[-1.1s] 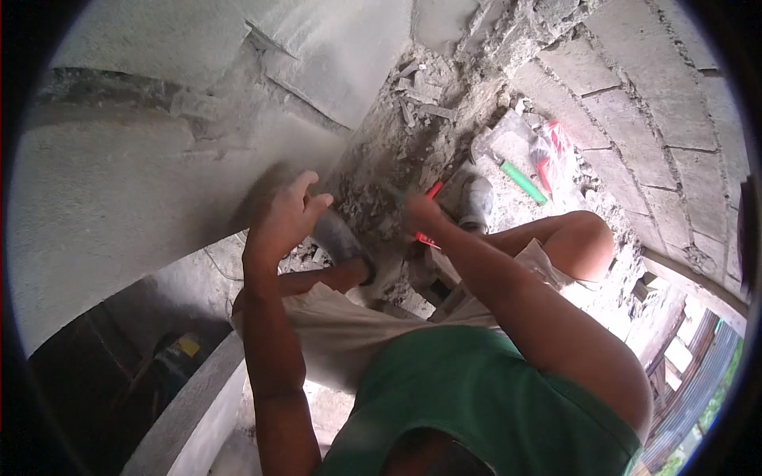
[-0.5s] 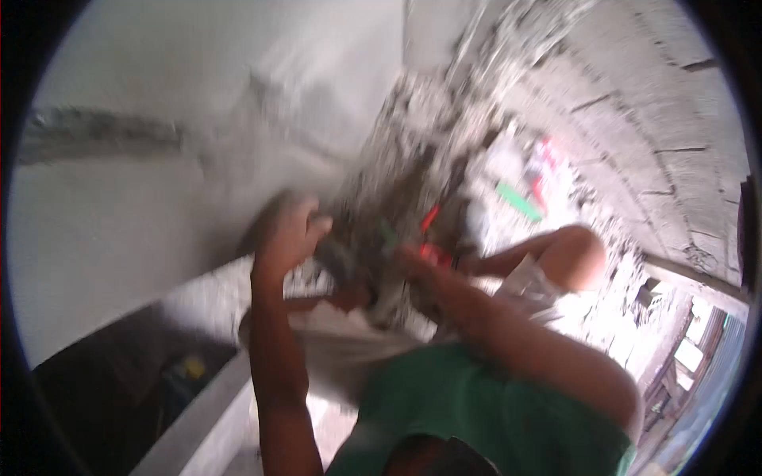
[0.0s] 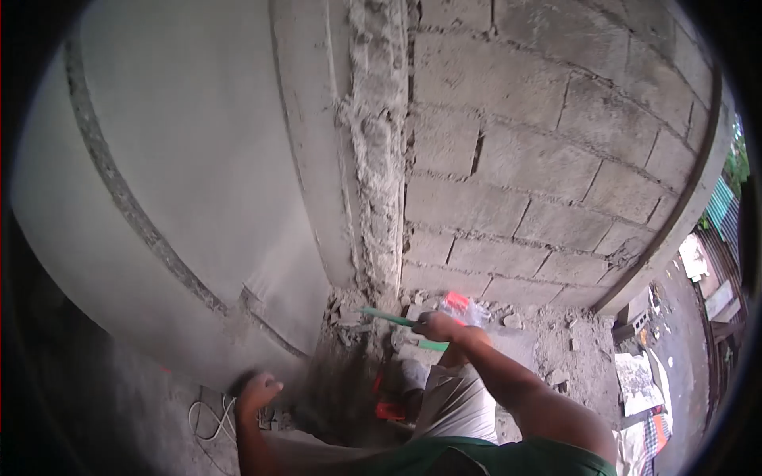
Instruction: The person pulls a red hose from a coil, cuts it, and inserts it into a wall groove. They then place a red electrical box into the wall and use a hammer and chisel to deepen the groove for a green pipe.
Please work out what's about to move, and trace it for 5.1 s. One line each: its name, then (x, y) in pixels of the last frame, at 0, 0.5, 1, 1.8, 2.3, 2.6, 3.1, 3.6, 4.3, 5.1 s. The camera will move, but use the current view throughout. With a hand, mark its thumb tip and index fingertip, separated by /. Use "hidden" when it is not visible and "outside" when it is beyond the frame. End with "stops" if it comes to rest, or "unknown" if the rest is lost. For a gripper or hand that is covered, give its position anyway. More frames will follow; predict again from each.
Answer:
green pipe-handled nail chisel: (400, 320) (460, 285) (478, 283) (487, 284) (417, 315) (363, 324) (339, 291) (353, 283) (347, 303) (320, 319)
claw hammer with green handle: (429, 345) (429, 345) (429, 345) (429, 345) (429, 345) (429, 345) (429, 345) (427, 335) (498, 351) (531, 272)
left hand: (278, 382)/(272, 380) (250, 413)/(253, 418) outside/(565, 473) (397, 381)/(395, 355) (413, 362)/(404, 349) (383, 335)/(382, 335) (342, 297)/(347, 304) (355, 287)/(357, 296) (348, 306)/(347, 314) (316, 333)/(313, 334)
right hand: (413, 328)/(420, 324) (463, 304)/(462, 300) (480, 296)/(473, 299) (490, 296)/(478, 299) (432, 352)/(432, 343) (426, 351)/(422, 341) (445, 356)/(442, 343) (441, 340)/(444, 332) (493, 360)/(494, 368) (523, 280)/(516, 287)

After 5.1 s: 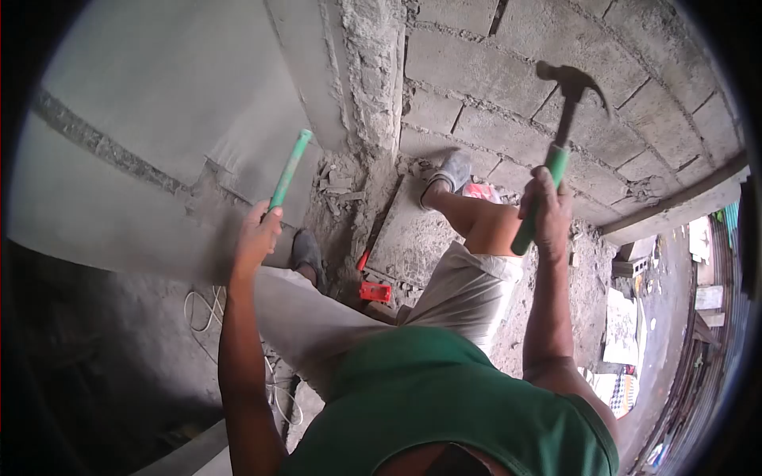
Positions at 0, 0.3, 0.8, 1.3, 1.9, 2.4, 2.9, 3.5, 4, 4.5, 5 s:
green pipe-handled nail chisel: (283, 187) (300, 171) (319, 184) (281, 153) (298, 139) (303, 141) (309, 139) (285, 140) (293, 151) (288, 177) (342, 222)
claw hammer with green handle: (556, 159) (488, 193) (484, 191) (447, 159) (414, 178) (382, 195) (362, 212) (415, 179) (402, 183) (477, 189) (512, 192)
left hand: (277, 204)/(277, 206) (297, 186)/(296, 197) (312, 194)/(310, 202) (283, 166)/(286, 172) (294, 156)/(298, 160) (300, 156)/(302, 161) (305, 155)/(306, 162) (283, 158)/(285, 165) (291, 165)/(289, 171) (281, 196)/(281, 198) (342, 227)/(326, 220)
right hand: (543, 167)/(533, 175) (492, 191)/(476, 204) (482, 184)/(470, 198) (448, 151)/(436, 163) (414, 167)/(408, 180) (378, 183)/(373, 198) (353, 203)/(354, 216) (411, 170)/(407, 179) (393, 173)/(394, 184) (480, 198)/(475, 201) (506, 195)/(502, 208)

